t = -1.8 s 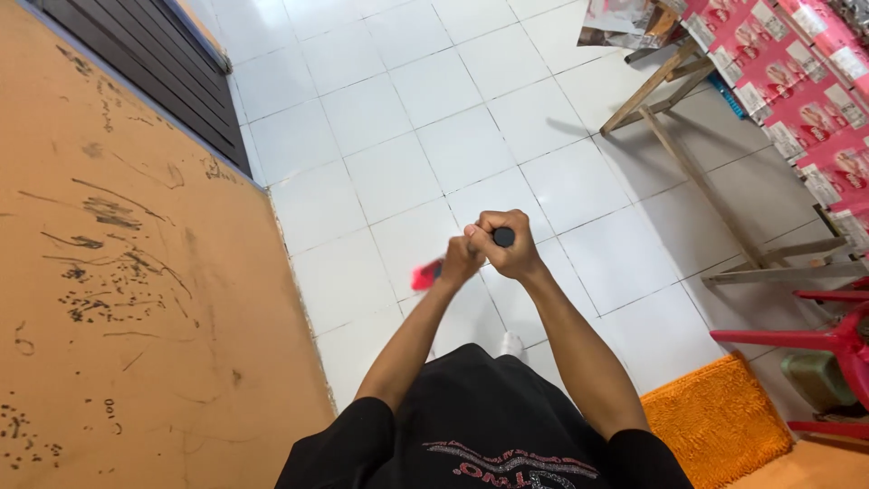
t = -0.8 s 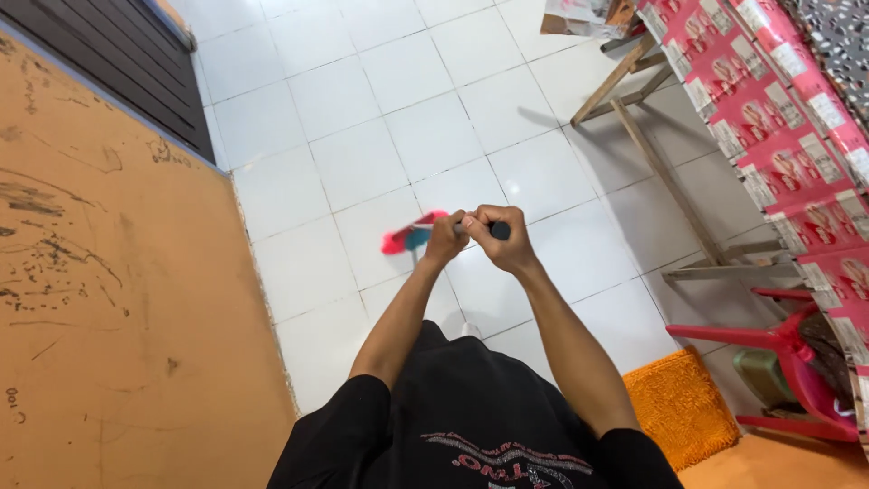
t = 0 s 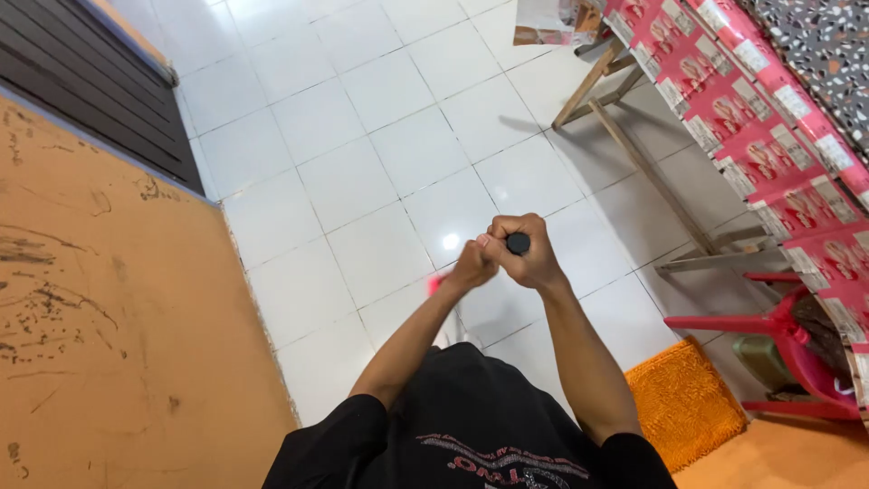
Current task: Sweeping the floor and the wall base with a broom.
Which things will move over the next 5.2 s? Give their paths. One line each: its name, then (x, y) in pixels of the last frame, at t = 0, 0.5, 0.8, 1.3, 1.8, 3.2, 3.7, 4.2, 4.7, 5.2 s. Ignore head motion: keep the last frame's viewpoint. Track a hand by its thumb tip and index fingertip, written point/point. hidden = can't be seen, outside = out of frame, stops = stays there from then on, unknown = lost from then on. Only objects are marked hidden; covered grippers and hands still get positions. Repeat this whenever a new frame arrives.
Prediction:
pink broom with grey handle: (467, 268) (451, 242) (498, 273) (460, 206) (600, 232) (576, 181) (613, 197) (568, 188) (583, 172) (626, 164)
left hand: (494, 251)/(497, 251) (495, 247)/(493, 245) (517, 266)/(526, 246) (493, 219)/(496, 215) (595, 234)/(593, 237) (589, 197)/(592, 191) (621, 210)/(617, 211) (583, 200)/(583, 198) (602, 188)/(611, 177) (629, 182)/(628, 178)
right hand: (481, 240)/(510, 256) (498, 230)/(528, 251) (488, 224)/(518, 243) (513, 208)/(536, 223) (606, 169)/(638, 188) (644, 167)/(667, 184) (682, 136)/(717, 159) (622, 160)/(645, 179) (680, 134)/(706, 159) (672, 125)/(698, 141)

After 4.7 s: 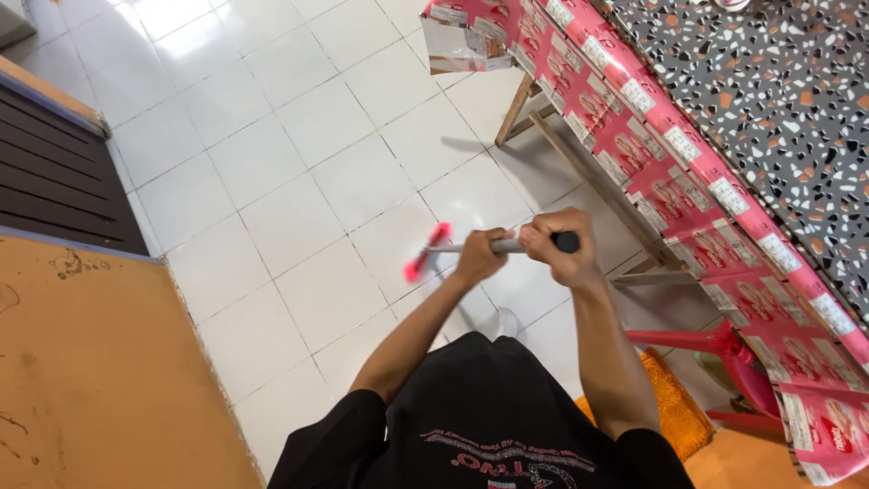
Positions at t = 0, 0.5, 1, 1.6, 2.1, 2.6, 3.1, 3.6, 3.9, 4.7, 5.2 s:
pink broom with grey handle: (464, 249) (510, 234) (510, 214) (595, 237) (543, 208) (652, 222) (547, 204) (627, 210) (588, 217) (591, 217) (491, 215)
left hand: (504, 249)/(511, 237) (532, 239)/(532, 234) (537, 216)/(539, 210) (617, 218)/(614, 213) (569, 196)/(559, 211) (656, 208)/(651, 202) (569, 195)/(561, 205) (628, 203)/(623, 202) (590, 208)/(590, 206) (602, 206)/(601, 205) (519, 206)/(517, 208)
right hand: (525, 229)/(556, 252) (522, 215)/(553, 228) (579, 182)/(604, 203) (605, 192)/(639, 199) (621, 190)/(652, 194) (669, 166)/(706, 176) (617, 184)/(644, 194) (665, 148)/(706, 158) (613, 175)/(650, 182) (615, 151)/(652, 166) (541, 181)/(570, 195)

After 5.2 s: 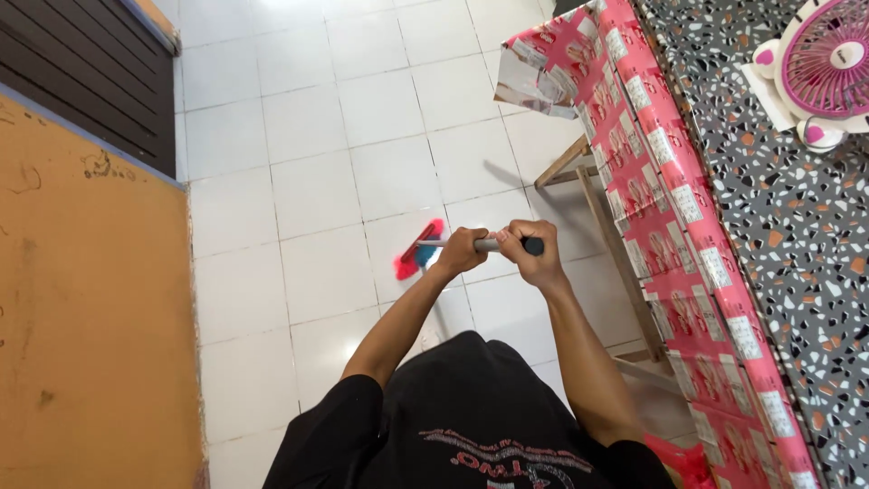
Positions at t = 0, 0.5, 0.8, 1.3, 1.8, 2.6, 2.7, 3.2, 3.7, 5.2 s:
pink broom with grey handle: (452, 244) (502, 265) (496, 243) (523, 212) (551, 208) (651, 219) (637, 226) (529, 193) (582, 229) (423, 214)
left hand: (488, 243)/(486, 244) (531, 257)/(531, 255) (521, 243)/(522, 239) (554, 211)/(557, 203) (569, 209)/(566, 206) (641, 214)/(647, 214) (635, 215)/(642, 208) (554, 188)/(545, 195) (586, 215)/(579, 228) (453, 203)/(447, 207)
right hand: (500, 231)/(524, 253) (519, 219)/(551, 244) (531, 207)/(557, 227) (607, 172)/(627, 197) (592, 177)/(618, 191) (667, 157)/(699, 169) (648, 176)/(678, 186) (604, 179)/(629, 191) (598, 163)/(626, 172) (442, 209)/(468, 216)

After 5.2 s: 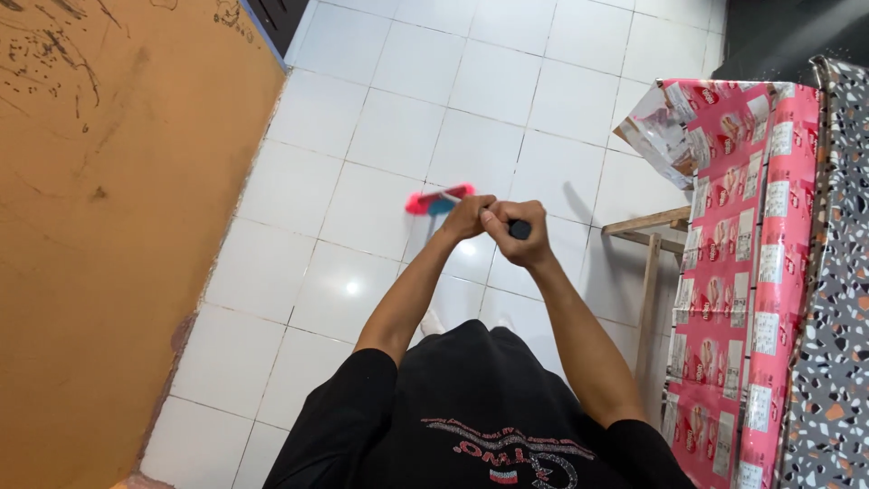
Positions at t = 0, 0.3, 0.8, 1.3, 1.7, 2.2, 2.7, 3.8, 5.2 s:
pink broom with grey handle: (467, 208) (475, 213) (463, 221) (463, 181) (465, 220) (420, 177) (321, 265) (302, 250) (317, 179)
left hand: (500, 213)/(492, 213) (511, 220)/(504, 218) (489, 215)/(491, 211) (493, 186)/(485, 187) (487, 208)/(485, 214) (454, 188)/(440, 186) (365, 237)/(358, 248) (355, 225)/(353, 232) (367, 169)/(365, 168)
right hand: (488, 214)/(507, 234) (510, 209)/(535, 232) (472, 186)/(498, 206) (489, 164)/(513, 181) (447, 152)/(481, 173) (402, 183)/(428, 197) (356, 150)/(372, 182) (330, 134)/(346, 159) (292, 155)/(325, 161)

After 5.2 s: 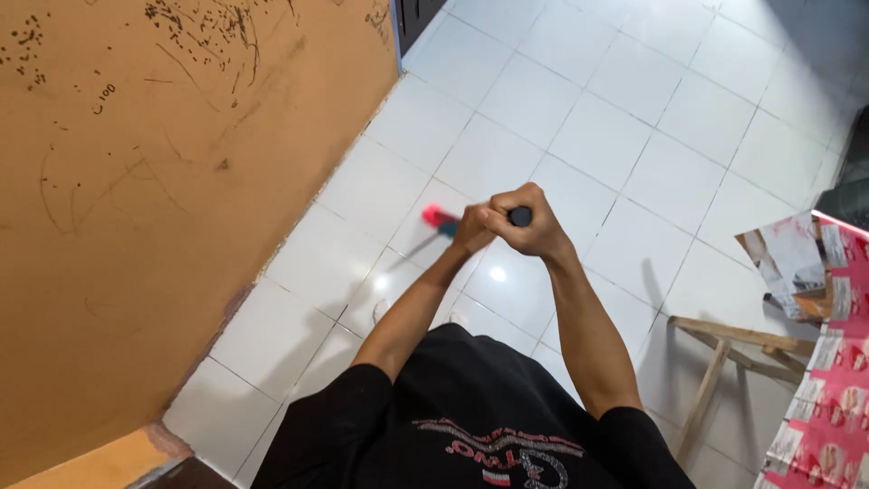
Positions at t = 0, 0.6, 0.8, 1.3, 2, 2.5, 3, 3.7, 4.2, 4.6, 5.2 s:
pink broom with grey handle: (472, 223) (388, 257) (363, 267) (368, 221) (307, 252) (339, 220) (316, 248) (357, 204) (325, 212) (334, 179) (322, 201)
left hand: (508, 216)/(503, 213) (434, 237)/(430, 246) (401, 255)/(399, 262) (420, 219)/(417, 215) (365, 238)/(364, 246) (393, 219)/(391, 218) (366, 233)/(364, 242) (412, 206)/(404, 210) (375, 201)/(376, 206) (388, 185)/(385, 190) (380, 208)/(365, 217)
right hand: (484, 211)/(517, 228) (471, 159)/(488, 191) (425, 187)/(436, 216) (349, 212)/(373, 236) (342, 187)/(363, 222) (327, 192)/(344, 223) (361, 169)/(379, 198) (385, 143)/(410, 180) (351, 145)/(371, 178) (288, 167)/(318, 191) (287, 135)/(308, 171)

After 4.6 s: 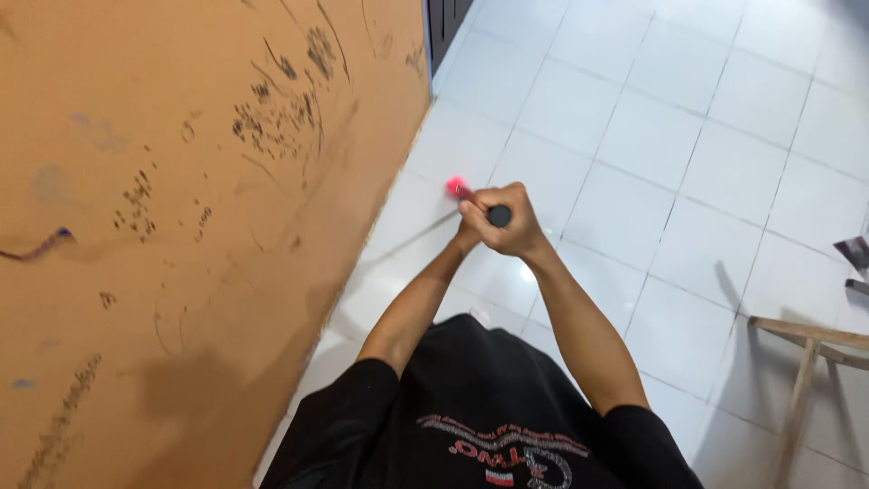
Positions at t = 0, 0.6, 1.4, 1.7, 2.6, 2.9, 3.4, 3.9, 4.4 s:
pink broom with grey handle: (475, 206) (470, 231) (490, 239) (491, 218) (464, 190) (465, 186) (431, 195) (453, 189) (442, 207)
left hand: (510, 204)/(504, 208) (503, 227)/(486, 238) (519, 233)/(517, 238) (523, 221)/(508, 224) (508, 193)/(498, 194) (499, 204)/(496, 199) (470, 200)/(461, 203) (488, 215)/(478, 204) (485, 220)/(481, 214)
right hand: (465, 204)/(496, 224) (483, 175)/(504, 208) (519, 169)/(540, 212) (506, 180)/(526, 212) (464, 159)/(486, 191) (457, 162)/(483, 197) (439, 163)/(458, 194) (453, 182)/(472, 218) (447, 188)/(457, 221)

